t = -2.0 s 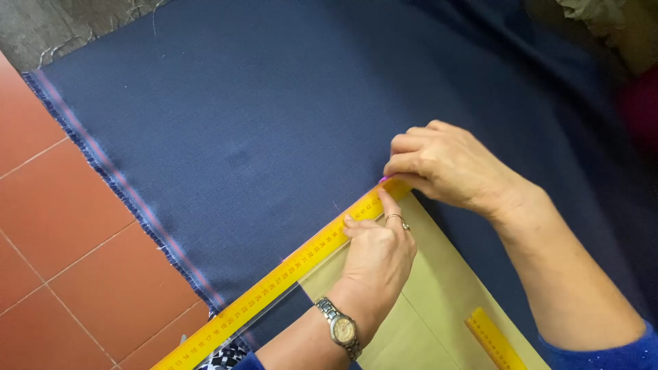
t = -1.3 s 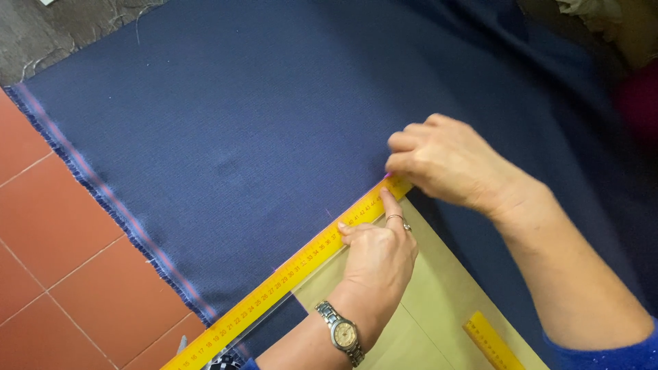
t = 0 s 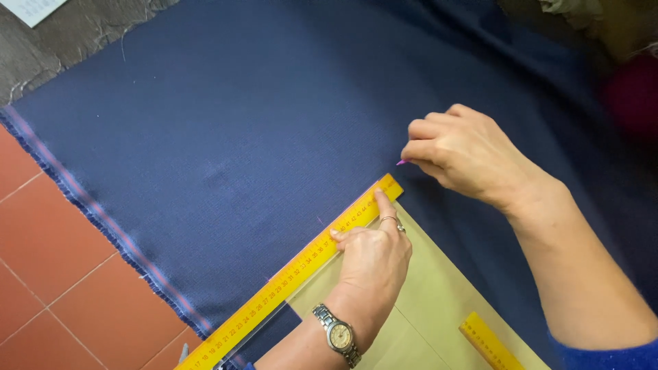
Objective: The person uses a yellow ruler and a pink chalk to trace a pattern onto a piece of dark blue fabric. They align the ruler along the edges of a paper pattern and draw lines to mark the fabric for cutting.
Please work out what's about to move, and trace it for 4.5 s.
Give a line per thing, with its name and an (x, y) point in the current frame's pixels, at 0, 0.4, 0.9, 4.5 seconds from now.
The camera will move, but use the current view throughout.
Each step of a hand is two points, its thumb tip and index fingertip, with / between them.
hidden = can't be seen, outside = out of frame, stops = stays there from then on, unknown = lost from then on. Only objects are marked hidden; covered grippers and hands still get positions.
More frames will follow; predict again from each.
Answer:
pink tailor's chalk: (402, 162) (392, 175) (376, 185) outside
yellow ruler with a clear edge: (282, 284) (283, 284) (283, 284) (285, 250)
left hand: (373, 247)/(383, 222) (375, 241)/(378, 225) (376, 241)/(375, 224) (215, 333)/(180, 318)
right hand: (411, 159)/(410, 161) (396, 172)/(407, 176) (382, 176)/(387, 184) outside

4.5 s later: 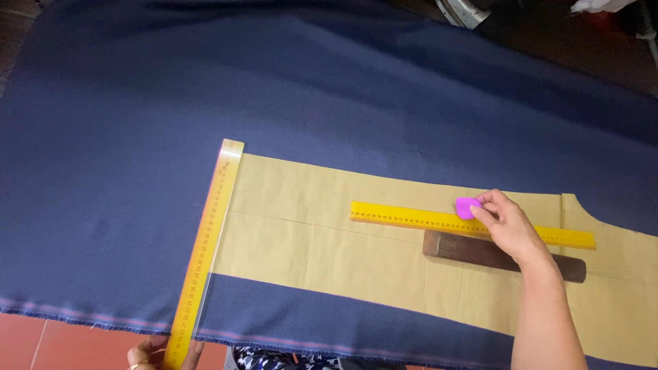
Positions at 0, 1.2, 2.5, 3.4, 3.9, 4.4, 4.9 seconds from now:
pink tailor's chalk: (468, 208) (486, 200) (377, 158) (208, 145) stops
yellow ruler with a clear edge: (206, 247) (313, 218) (342, 193) (317, 189) stops
left hand: (198, 336)/(162, 344) (241, 278)/(235, 247) (260, 196)/(242, 171) (266, 197)/(240, 166) (260, 197)/(241, 167) (243, 199)/(239, 168) (246, 197)/(241, 168)
right hand: (472, 209)/(471, 210) (491, 202)/(492, 200) (381, 162)/(385, 151) (211, 145)/(210, 140) (213, 146)/(212, 145) stops

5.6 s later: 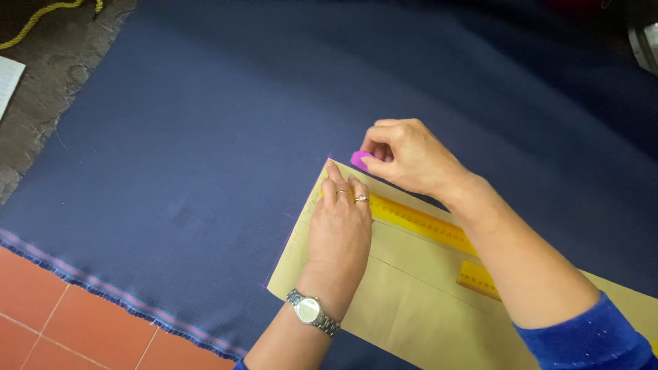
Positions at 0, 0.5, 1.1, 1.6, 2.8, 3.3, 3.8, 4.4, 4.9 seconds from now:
pink tailor's chalk: (361, 160) (337, 153) (357, 160) (349, 157) (361, 157) (380, 165) (363, 159) (395, 174) (389, 172)
left hand: (365, 222)/(351, 180) (370, 224)/(353, 178) (368, 221)/(353, 179) (367, 219)/(356, 179) (364, 215)/(368, 180) (358, 212)/(369, 181) (360, 217)/(375, 182) (358, 219)/(379, 185) (360, 222)/(386, 187)
right hand: (365, 159)/(366, 161) (343, 152)/(345, 152) (361, 160)/(364, 160) (353, 156)/(355, 156) (366, 159)/(367, 158) (385, 166)/(386, 166) (367, 159)/(369, 159) (399, 174)/(401, 175) (393, 170)/(394, 173)

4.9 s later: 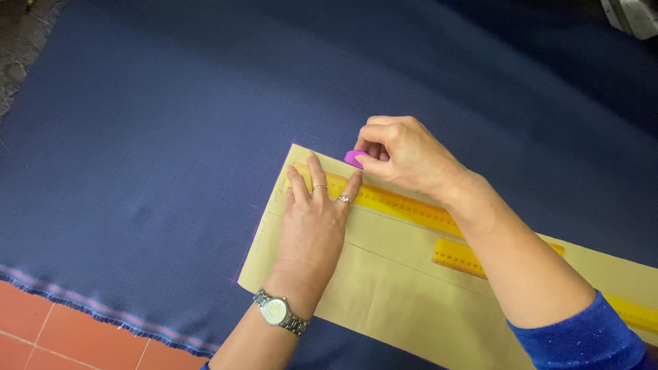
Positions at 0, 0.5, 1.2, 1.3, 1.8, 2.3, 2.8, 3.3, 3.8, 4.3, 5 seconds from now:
pink tailor's chalk: (355, 158) (373, 164) (481, 166) (491, 166) (497, 171) (407, 168) (395, 167) (420, 178) (429, 178) (424, 178) (526, 208)
left hand: (331, 212)/(356, 175) (334, 212)/(360, 175) (374, 219)/(380, 200) (382, 221)/(390, 204) (401, 214)/(411, 200) (384, 230)/(409, 201) (381, 230)/(411, 198) (381, 228)/(409, 201) (388, 233)/(407, 200) (406, 235)/(418, 194) (407, 229)/(417, 191)
right hand: (359, 157)/(361, 160) (376, 164)/(379, 167) (487, 168)/(487, 162) (498, 167)/(496, 162) (502, 171)/(503, 164) (409, 168)/(410, 168) (399, 168)/(399, 168) (423, 179)/(428, 179) (434, 177)/(434, 179) (428, 179)/(430, 179) (522, 210)/(522, 212)

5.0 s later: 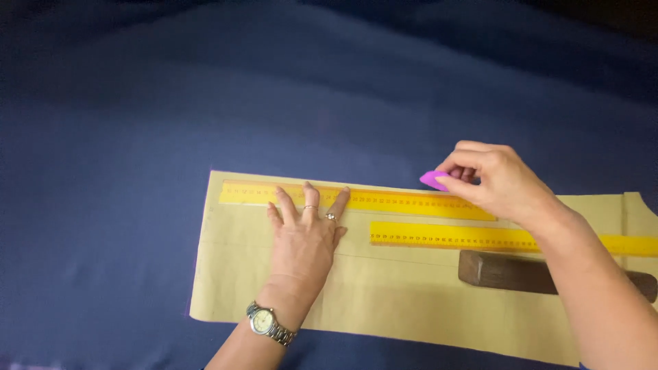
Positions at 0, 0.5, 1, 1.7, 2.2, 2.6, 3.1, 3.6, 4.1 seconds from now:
pink tailor's chalk: (435, 181) (434, 178) (433, 181) (388, 182) (375, 185) (378, 187) (404, 190) (415, 189) (411, 190)
left hand: (342, 227)/(343, 189) (355, 234)/(351, 200) (408, 237)/(395, 206) (414, 246)/(405, 206) (418, 246)/(406, 207) (417, 245)/(407, 205) (418, 245)/(407, 202) (416, 245)/(407, 204) (439, 252)/(425, 205)
right hand: (431, 184)/(434, 186) (427, 180)/(432, 180) (433, 180)/(433, 183) (391, 182)/(390, 181) (378, 184)/(376, 185) (378, 185)/(380, 187) (406, 189)/(410, 189) (419, 188)/(419, 188) (414, 189)/(417, 190)

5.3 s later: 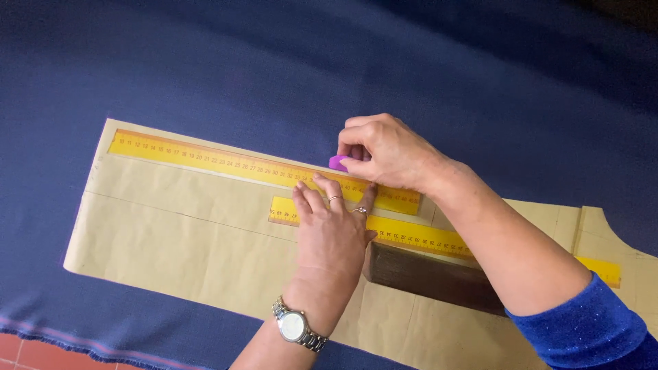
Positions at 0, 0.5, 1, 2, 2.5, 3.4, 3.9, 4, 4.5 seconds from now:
pink tailor's chalk: (339, 162) (397, 174) (392, 172) (441, 177) (426, 178) (562, 234) (436, 208) (438, 208) (471, 202)
yellow ruler with a clear edge: (260, 170) (260, 170) (260, 170) (260, 170) (260, 170) (260, 170) (262, 166) (269, 169) (310, 179)
left hand: (375, 233)/(371, 188) (376, 230)/(372, 188) (408, 225)/(395, 191) (426, 227)/(416, 194) (437, 238)/(432, 195) (247, 168)/(232, 147) (143, 137)/(120, 132) (146, 141)/(115, 134) (156, 139)/(148, 154)
right hand: (341, 162)/(343, 163) (402, 174)/(404, 176) (396, 170)/(398, 172) (446, 179)/(449, 178) (431, 178)/(435, 179) (572, 234)/(565, 230) (445, 207)/(445, 211) (446, 206)/(447, 208) (480, 204)/(475, 203)

